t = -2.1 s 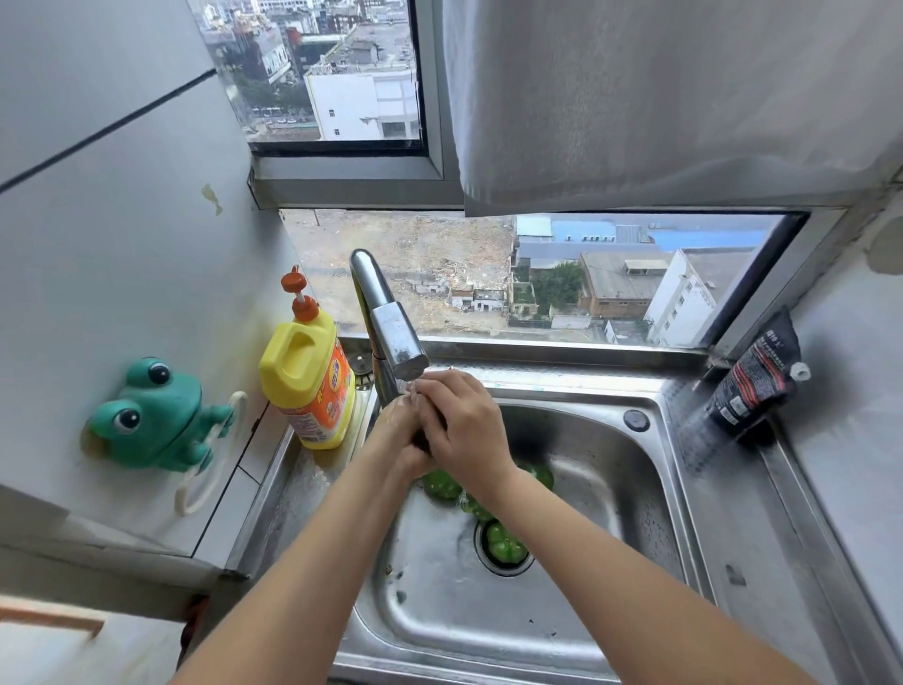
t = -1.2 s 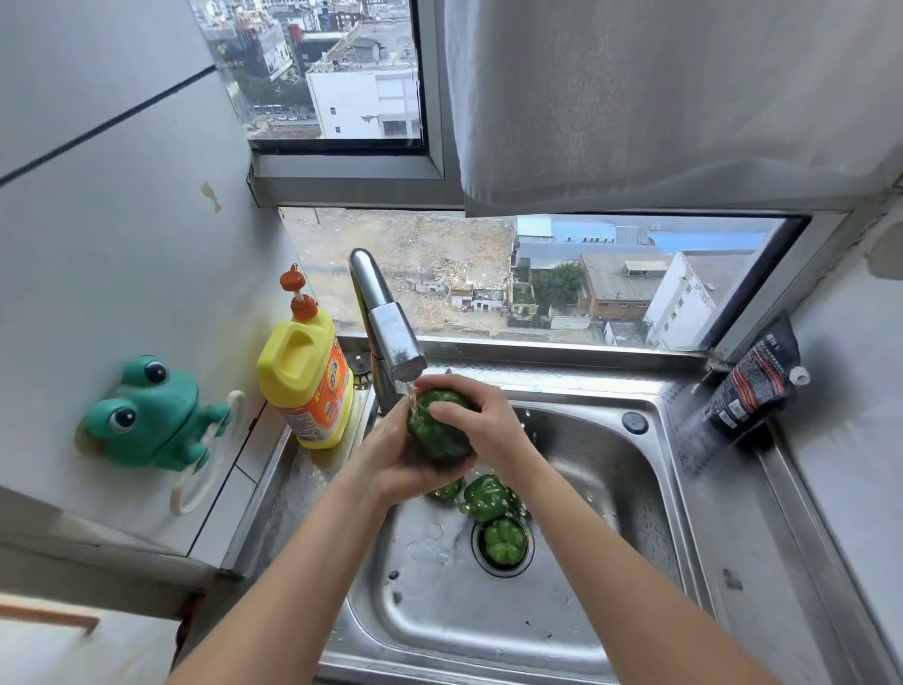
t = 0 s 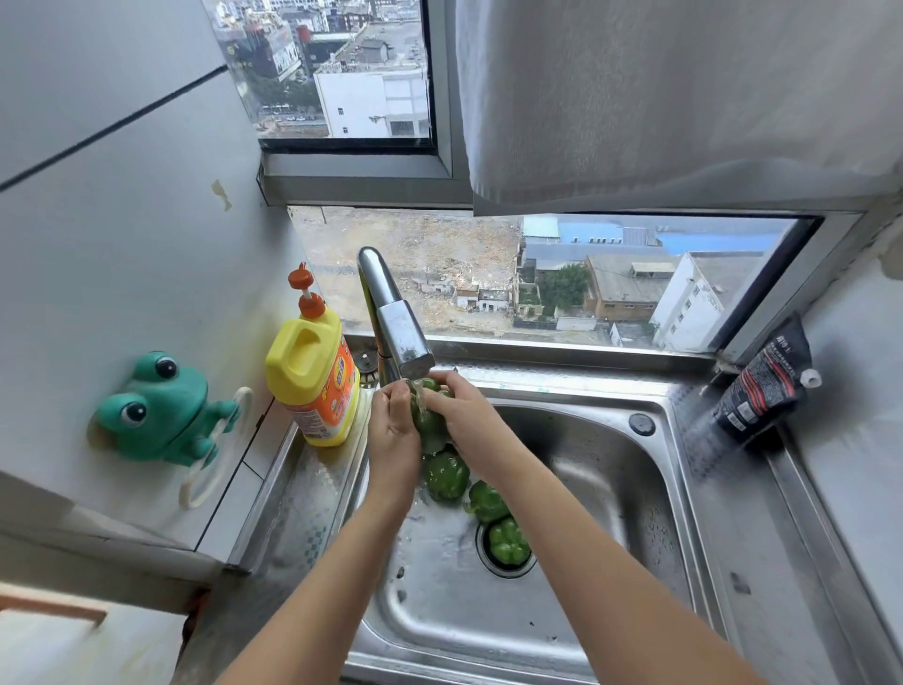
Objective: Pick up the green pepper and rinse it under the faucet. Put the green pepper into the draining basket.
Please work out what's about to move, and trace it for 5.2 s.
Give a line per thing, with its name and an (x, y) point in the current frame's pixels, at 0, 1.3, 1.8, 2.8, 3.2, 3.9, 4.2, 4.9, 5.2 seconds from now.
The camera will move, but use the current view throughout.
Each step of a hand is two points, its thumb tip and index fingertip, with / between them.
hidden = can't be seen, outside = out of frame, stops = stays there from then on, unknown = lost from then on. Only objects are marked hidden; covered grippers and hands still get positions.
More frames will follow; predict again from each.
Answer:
green bell pepper: (430, 411) (409, 454) (416, 452) (398, 469) (452, 478) (600, 541) (676, 670) outside outside
chrome faucet handle: hidden (445, 382) (432, 394) (419, 395) (427, 388) stops
left hand: (408, 377)/(422, 385) (442, 480)/(418, 443) (439, 496)/(419, 422) (428, 503)/(403, 448) (480, 512)/(438, 459) (528, 519)/(556, 484) (620, 586)/(608, 574) outside outside
right hand: (419, 390)/(413, 384) (448, 388)/(451, 386) (443, 382)/(445, 377) (423, 386)/(444, 364) (458, 418)/(451, 441) (598, 574)/(597, 500) (654, 677)/(663, 592) outside outside

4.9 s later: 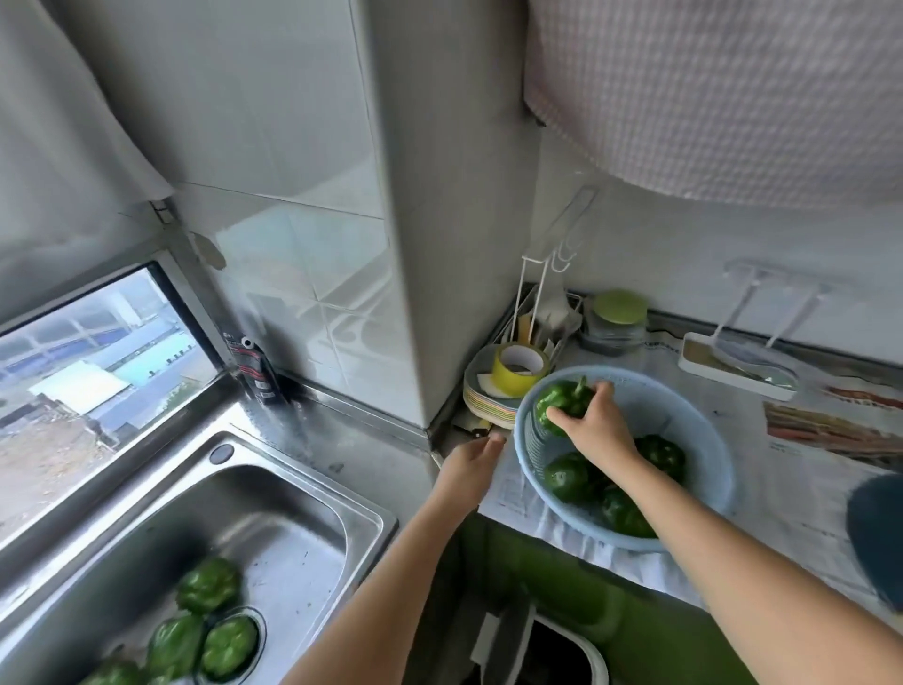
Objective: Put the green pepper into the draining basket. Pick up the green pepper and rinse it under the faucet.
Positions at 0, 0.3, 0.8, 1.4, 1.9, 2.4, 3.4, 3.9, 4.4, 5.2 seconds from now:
green bell pepper: (563, 405) (562, 428) (559, 441) hidden hidden hidden hidden hidden hidden hidden
green bell pepper: (116, 674) (116, 674) (116, 674) (116, 674) (116, 674) outside outside outside outside outside
left hand: (508, 438)/(512, 447) (543, 462)/(533, 453) (470, 466)/(469, 452) (159, 683)/(160, 683) outside outside outside/(40, 667) outside outside outside
right hand: (547, 411)/(584, 392) (547, 429)/(576, 413) (498, 389)/(496, 385) (224, 558)/(245, 553) (116, 680)/(90, 645) outside outside outside outside outside

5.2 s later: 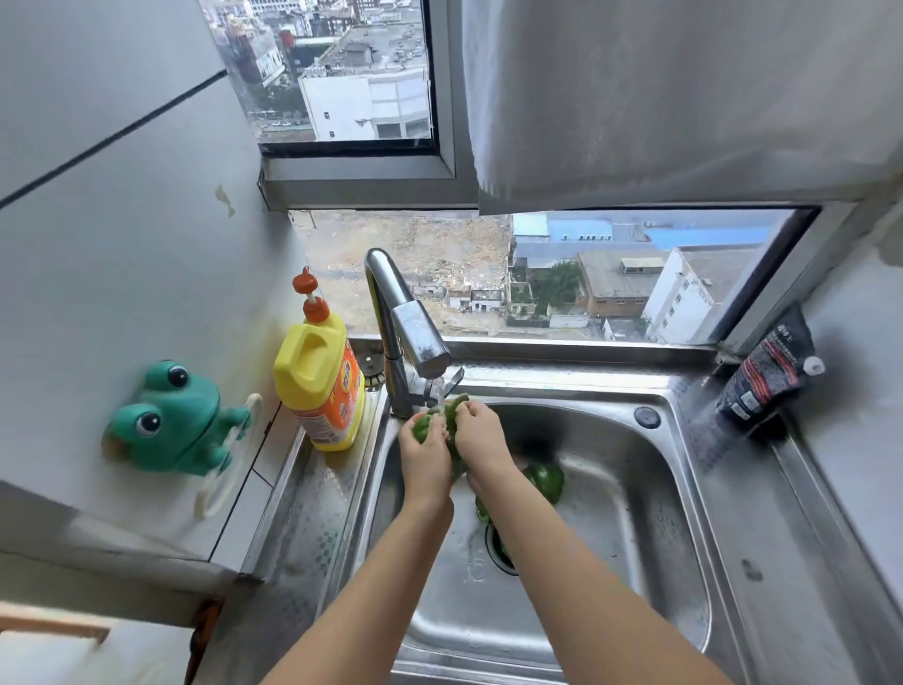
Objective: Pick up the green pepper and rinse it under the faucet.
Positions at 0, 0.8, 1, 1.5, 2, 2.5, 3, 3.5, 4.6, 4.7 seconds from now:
green bell pepper: (443, 427) (443, 406) (452, 414) (459, 411) (440, 429) (444, 396) (464, 409) (464, 413) (434, 470) (438, 472)
left hand: (435, 416)/(433, 413) (432, 372)/(446, 379) (434, 377)/(458, 385) (423, 374)/(439, 395) (430, 384)/(455, 386) (419, 357)/(432, 364) (435, 373)/(451, 390) (428, 380)/(461, 388) (447, 457)/(442, 454) (432, 446)/(448, 466)
right hand: (454, 414)/(438, 408) (443, 387)/(437, 376) (450, 384)/(444, 373) (459, 371)/(433, 387) (428, 384)/(430, 382) (440, 382)/(437, 367) (468, 368)/(451, 379) (479, 375)/(473, 366) (438, 381)/(438, 359) (440, 378)/(439, 360)

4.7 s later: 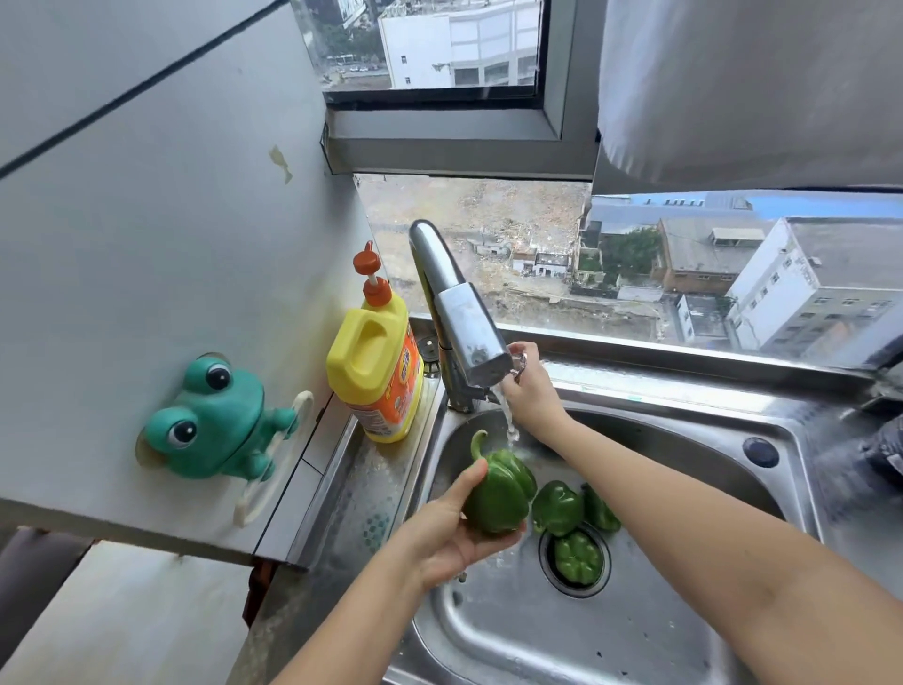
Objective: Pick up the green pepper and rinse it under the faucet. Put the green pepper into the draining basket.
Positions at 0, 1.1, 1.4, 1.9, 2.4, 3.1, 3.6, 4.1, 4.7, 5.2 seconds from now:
green bell pepper: (498, 491) (519, 525) (627, 557) (765, 667) hidden hidden hidden hidden hidden hidden
chrome faucet handle: (509, 373) (499, 388) stops
left hand: (496, 469)/(510, 488) (540, 505)/(534, 491) (601, 520)/(608, 520) (604, 584)/(662, 535) outside unknown
right hand: (508, 378)/(509, 356) (549, 546)/(514, 449) (578, 570)/(599, 492) (725, 652)/(731, 550) outside unknown

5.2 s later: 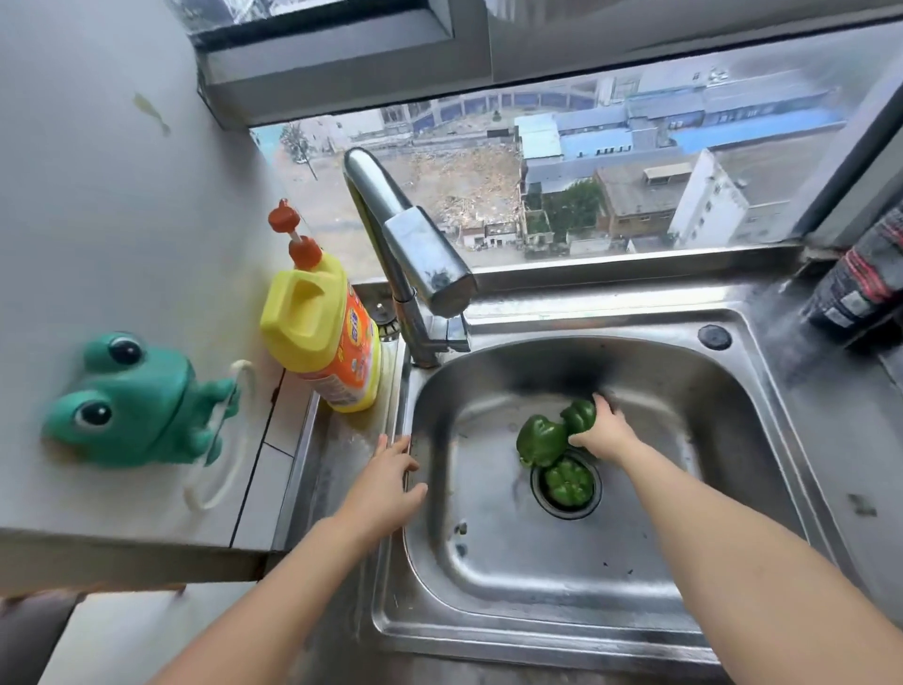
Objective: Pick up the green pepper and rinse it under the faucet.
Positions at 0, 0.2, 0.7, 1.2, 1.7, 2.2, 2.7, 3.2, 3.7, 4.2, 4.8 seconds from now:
green bell pepper: (580, 418) (582, 425) (573, 407) (490, 410) (472, 419) (478, 411) (500, 378) (492, 386) (484, 362) (460, 376) (464, 366)
chrome faucet handle: (457, 331) (457, 331) (457, 331) (457, 331) (463, 331) (473, 321) stops
left hand: (425, 479)/(422, 459) (424, 474)/(418, 460) (473, 431)/(474, 433) (466, 373)/(501, 392) (454, 379)/(484, 395) (449, 369)/(477, 386) (467, 346)/(485, 351) (476, 348)/(487, 355) (456, 330)/(479, 325) (476, 340)/(491, 340) (472, 350)/(500, 363)
right hand: (573, 441)/(594, 396) (568, 435)/(603, 406) (555, 415)/(584, 377) (455, 264)/(470, 279) (477, 313)/(480, 322) (471, 386)/(462, 365) (497, 361)/(477, 331) (485, 356)/(447, 340) (478, 316)/(462, 307) (440, 332)/(450, 338) (445, 313)/(426, 333)

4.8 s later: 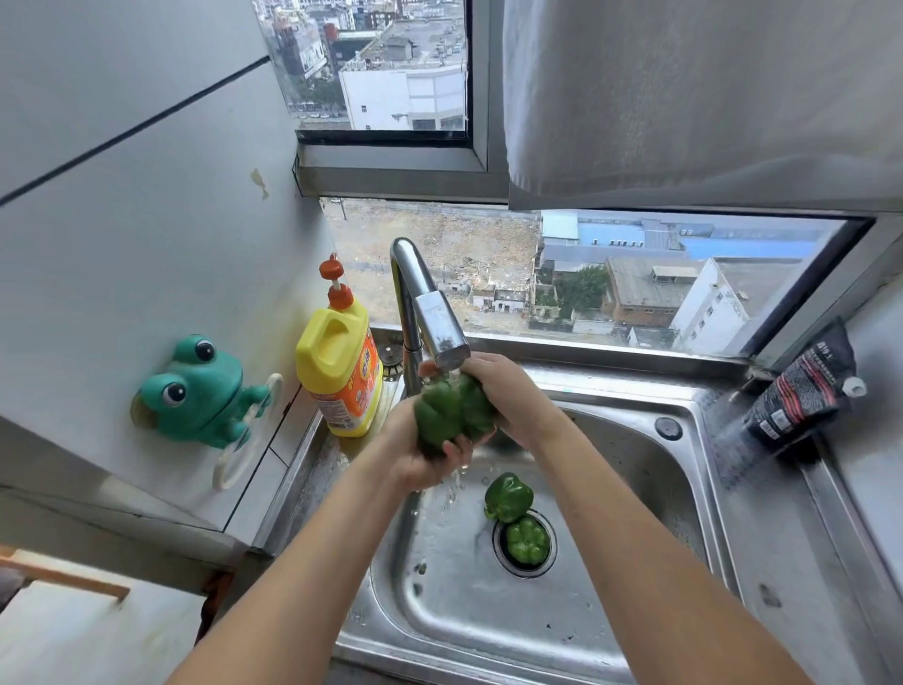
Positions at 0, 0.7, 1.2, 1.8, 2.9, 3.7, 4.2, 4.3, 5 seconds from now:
green bell pepper: (453, 411) (463, 401) (466, 393) (473, 408) (461, 436) (449, 466) (448, 474) (452, 478) (569, 510)
chrome faucet handle: (467, 377) (467, 377) (467, 377) (467, 377) (467, 377) (459, 368) (448, 385) (449, 386) (463, 386)
left hand: (461, 400)/(481, 414) (450, 370)/(478, 379) (447, 364)/(467, 360) (505, 391)/(473, 381) (496, 445)/(461, 404) (435, 430)/(475, 466) (461, 448)/(462, 463) (478, 472)/(448, 462) (565, 554)/(564, 461)
right hand: (446, 366)/(428, 379) (446, 383)/(451, 365) (482, 350)/(467, 369) (472, 374)/(461, 378) (460, 406)/(447, 413) (458, 374)/(461, 371) (452, 379)/(458, 369) (458, 388)/(465, 380) (542, 519)/(540, 477)

